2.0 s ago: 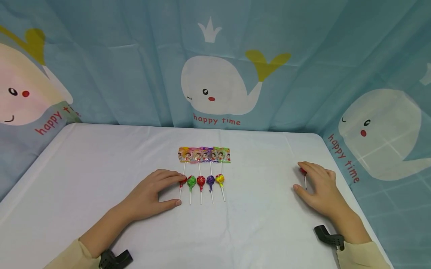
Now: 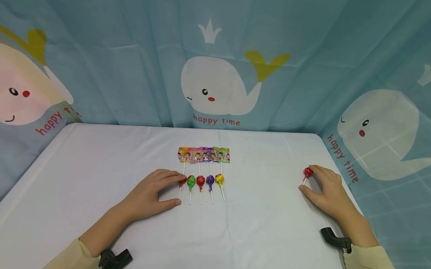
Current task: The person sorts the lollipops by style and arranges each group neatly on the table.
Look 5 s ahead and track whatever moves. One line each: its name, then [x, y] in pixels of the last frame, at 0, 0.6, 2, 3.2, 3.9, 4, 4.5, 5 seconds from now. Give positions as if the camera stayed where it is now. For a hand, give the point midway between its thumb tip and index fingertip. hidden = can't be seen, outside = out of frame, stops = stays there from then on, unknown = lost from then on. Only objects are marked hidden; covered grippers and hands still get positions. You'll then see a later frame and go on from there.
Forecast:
red round lollipop: [306, 175] [303, 172] [283, 169] [271, 167] [263, 167] [262, 167] [259, 168] [254, 168]
right hand: [302, 179] [298, 176] [278, 173] [266, 172] [258, 172] [257, 172] [253, 172] [248, 173]

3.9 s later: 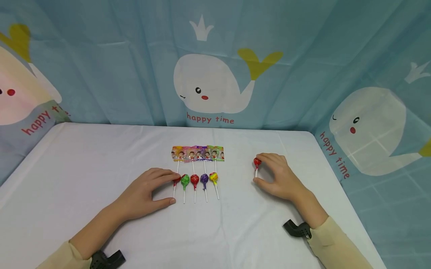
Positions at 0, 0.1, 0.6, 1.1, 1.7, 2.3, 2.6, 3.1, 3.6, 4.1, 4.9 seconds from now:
red round lollipop: [257, 165] [257, 165] [253, 166] [248, 166] [241, 168] [236, 170] [235, 171] [231, 173] [228, 177] [225, 180] [224, 182]
right hand: [252, 170] [252, 170] [248, 171] [242, 171] [236, 172] [230, 175] [229, 176] [226, 178] unknown

